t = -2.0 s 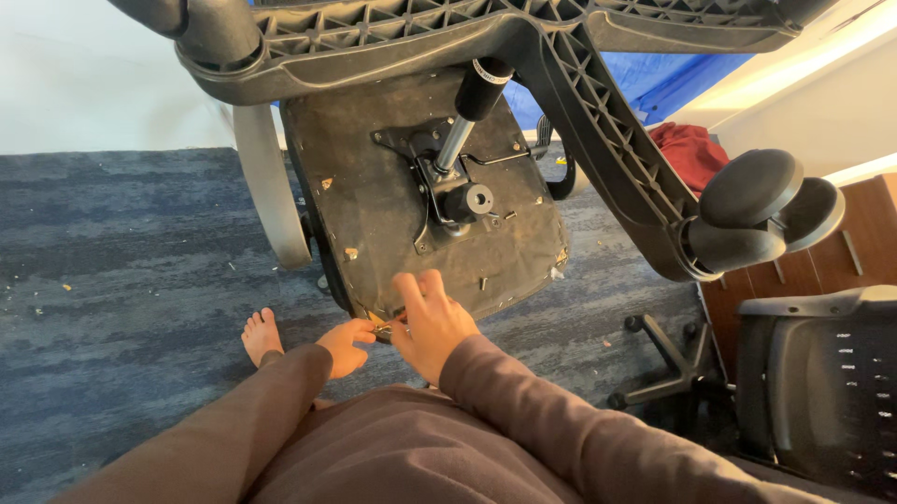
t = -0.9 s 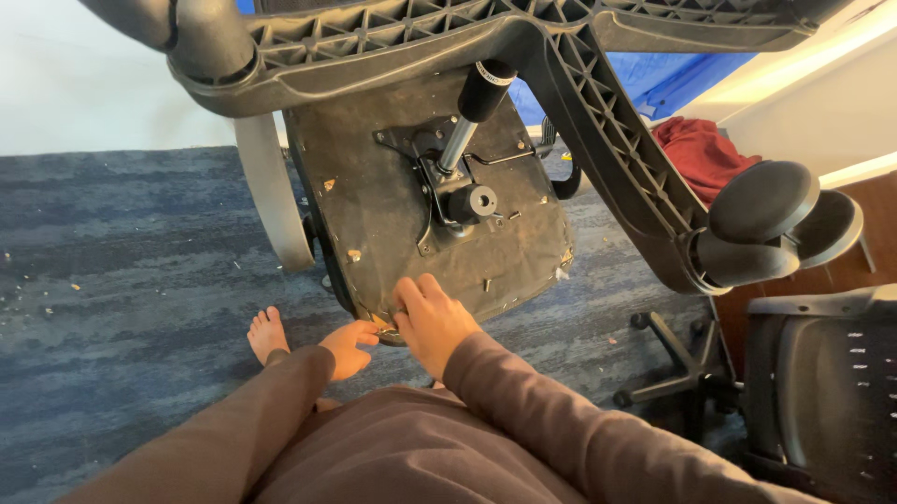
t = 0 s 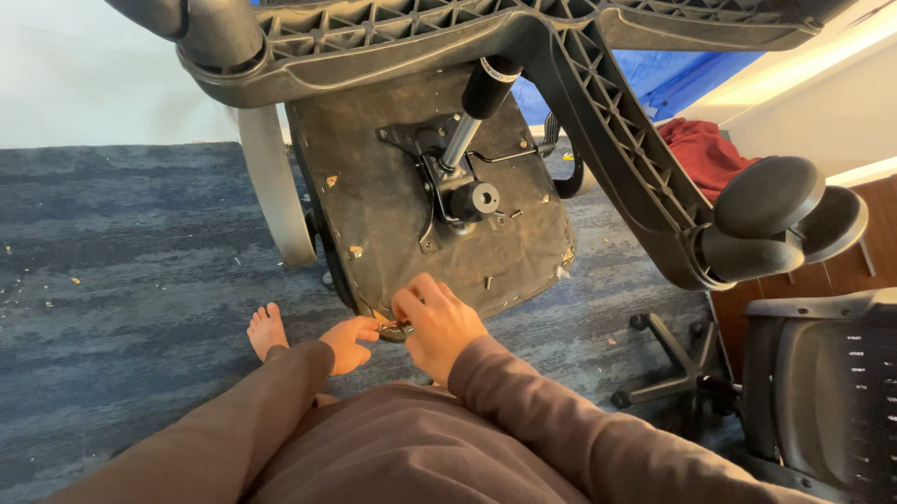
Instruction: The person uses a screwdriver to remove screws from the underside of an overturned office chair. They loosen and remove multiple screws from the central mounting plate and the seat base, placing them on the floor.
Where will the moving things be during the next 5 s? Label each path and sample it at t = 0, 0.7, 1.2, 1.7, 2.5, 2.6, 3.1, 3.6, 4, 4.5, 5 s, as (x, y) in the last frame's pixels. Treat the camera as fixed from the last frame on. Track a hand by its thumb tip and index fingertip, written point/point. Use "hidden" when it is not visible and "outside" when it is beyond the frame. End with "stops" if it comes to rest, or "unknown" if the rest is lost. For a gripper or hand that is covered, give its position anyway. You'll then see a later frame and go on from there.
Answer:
small dark-handled screwdriver: (401, 321) (404, 309) (435, 314) (422, 314) (428, 321) (428, 320) (420, 323) (424, 326) (419, 325) (412, 319) (415, 316)
metal screw: (384, 328) (381, 322) (369, 326) (377, 331) (385, 331) (386, 331) (384, 331) (375, 329) (364, 326) (363, 323) (373, 325)
left hand: (362, 356)/(375, 323) (362, 351)/(379, 317) (360, 324)/(367, 320) (372, 332)/(368, 323) (387, 336)/(374, 329) (382, 337)/(373, 322) (379, 330)/(377, 325) (363, 330)/(369, 322) (363, 332)/(358, 315) (358, 325)/(353, 317) (366, 335)/(359, 315)
right hand: (415, 329)/(400, 314) (409, 320)/(401, 300) (435, 316)/(438, 304) (420, 320)/(420, 308) (422, 328)/(423, 315) (425, 327)/(425, 315) (416, 331)/(416, 316) (421, 337)/(420, 319) (420, 334)/(417, 319) (418, 329)/(413, 316) (420, 325)/(414, 310)

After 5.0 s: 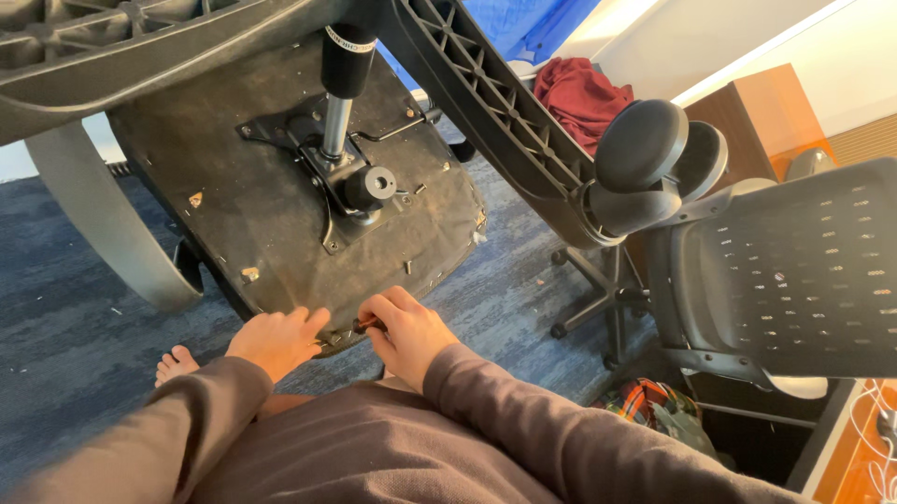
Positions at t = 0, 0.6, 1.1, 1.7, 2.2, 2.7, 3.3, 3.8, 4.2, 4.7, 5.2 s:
left hand: (318, 350)/(304, 331) (310, 345)/(304, 335) (316, 347)/(306, 336) (309, 346)/(301, 340) (309, 354)/(298, 344) (307, 354)/(311, 337) (309, 347)/(301, 337) (302, 344)/(302, 337) (308, 339)/(300, 335) (307, 336)/(298, 324) (309, 331)/(289, 328)

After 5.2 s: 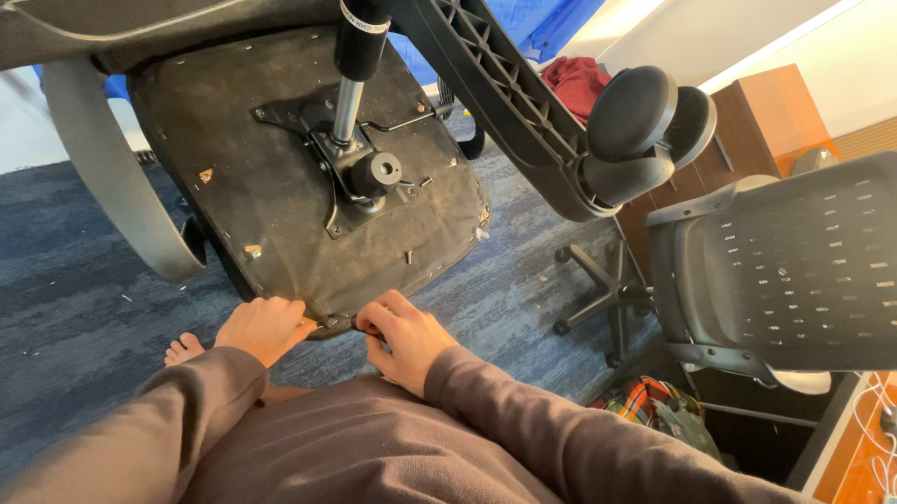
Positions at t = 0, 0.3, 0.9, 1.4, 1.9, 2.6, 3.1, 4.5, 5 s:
left hand: (312, 328)/(292, 324) (306, 330)/(306, 323) (312, 333)/(294, 327) (304, 330)/(302, 324) (309, 329)/(311, 315) (308, 337)/(300, 327) (309, 333)/(314, 318) (305, 341)/(293, 330) (305, 340)/(289, 334)

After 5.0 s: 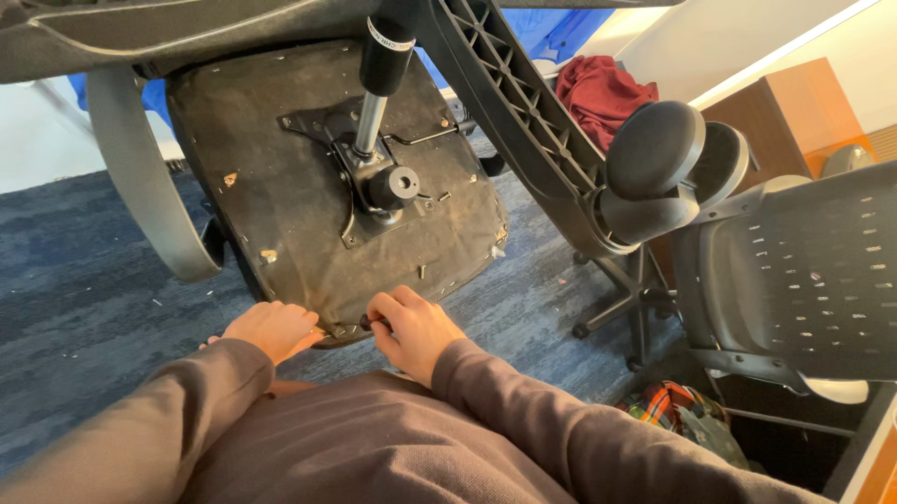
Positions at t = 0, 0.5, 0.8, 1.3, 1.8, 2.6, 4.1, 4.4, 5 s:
small dark-handled screwdriver: (371, 322) (371, 323) (371, 321) (370, 321) (366, 320) (366, 318) (365, 315) (364, 289) (330, 261)
metal screw: (324, 332) (323, 334) (327, 331) (325, 332) (329, 324) (336, 311) (377, 205) stops
left hand: (319, 339)/(303, 334) (315, 340)/(308, 332) (317, 341)/(312, 333) (308, 345)/(304, 334) (302, 337)/(297, 328) (301, 339)/(292, 329) (270, 306)/(272, 268) (275, 305)/(290, 273) (280, 296)/(293, 282)
right hand: (377, 326)/(374, 318) (378, 327)/(373, 320) (377, 326)/(375, 317) (373, 325)/(372, 312) (371, 326)/(371, 315) (371, 326)/(369, 315) (374, 324)/(369, 302) (357, 294)/(361, 275) (338, 266)/(340, 249)

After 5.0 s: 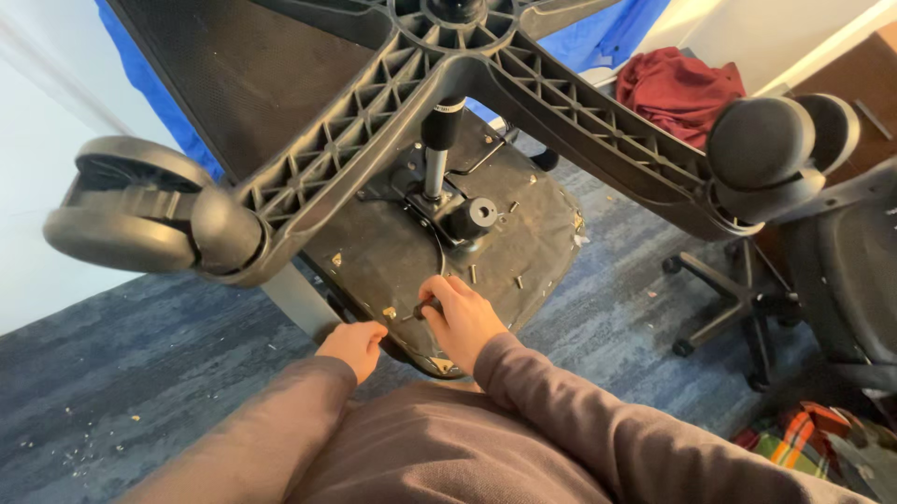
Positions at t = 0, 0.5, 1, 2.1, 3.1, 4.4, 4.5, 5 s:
small dark-handled screwdriver: (421, 309) (418, 308) hidden (430, 313) (410, 317) (402, 304) (410, 300) (406, 311)
black five-legged chair base with casters: (455, 17) (474, 21) (480, 30) (468, 25) stops
left hand: (378, 343)/(386, 328) (359, 276)/(363, 264) (299, 223)/(309, 207) (377, 376)/(402, 334) (384, 344)/(397, 320) (409, 327)/(405, 309) (415, 320)/(399, 307) (416, 329)/(406, 310)
right hand: (428, 312)/(427, 298) (424, 316)/(419, 304) (419, 318)/(415, 309) (434, 319)/(436, 303) (431, 326)/(412, 317) (416, 324)/(405, 296) (416, 321)/(419, 298) (410, 321)/(405, 301)

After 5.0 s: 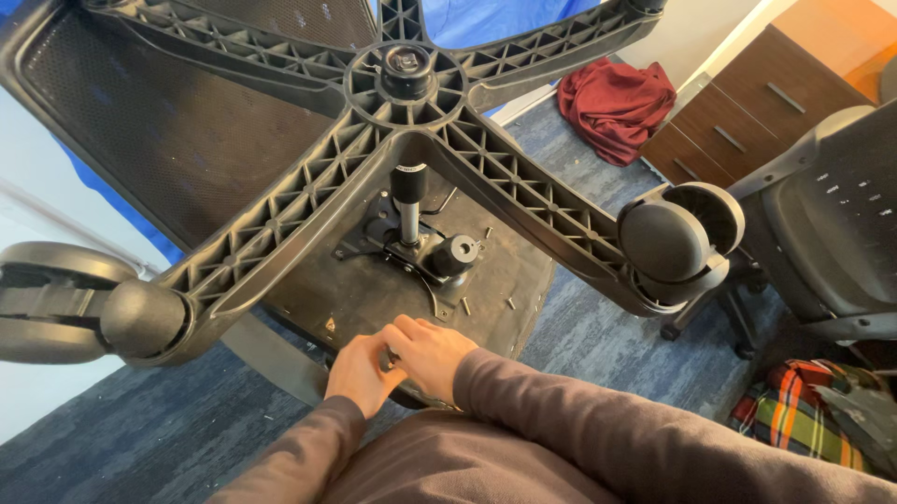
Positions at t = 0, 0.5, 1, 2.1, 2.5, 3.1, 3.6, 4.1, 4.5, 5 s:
left hand: (405, 368)/(393, 349) (411, 366)/(395, 355) (408, 364)/(394, 353) (401, 366)/(385, 349) (395, 360)/(380, 344) (398, 362)/(392, 351) (391, 355)/(396, 332) (388, 359)/(383, 340) (393, 362)/(379, 347) (401, 367)/(393, 345)

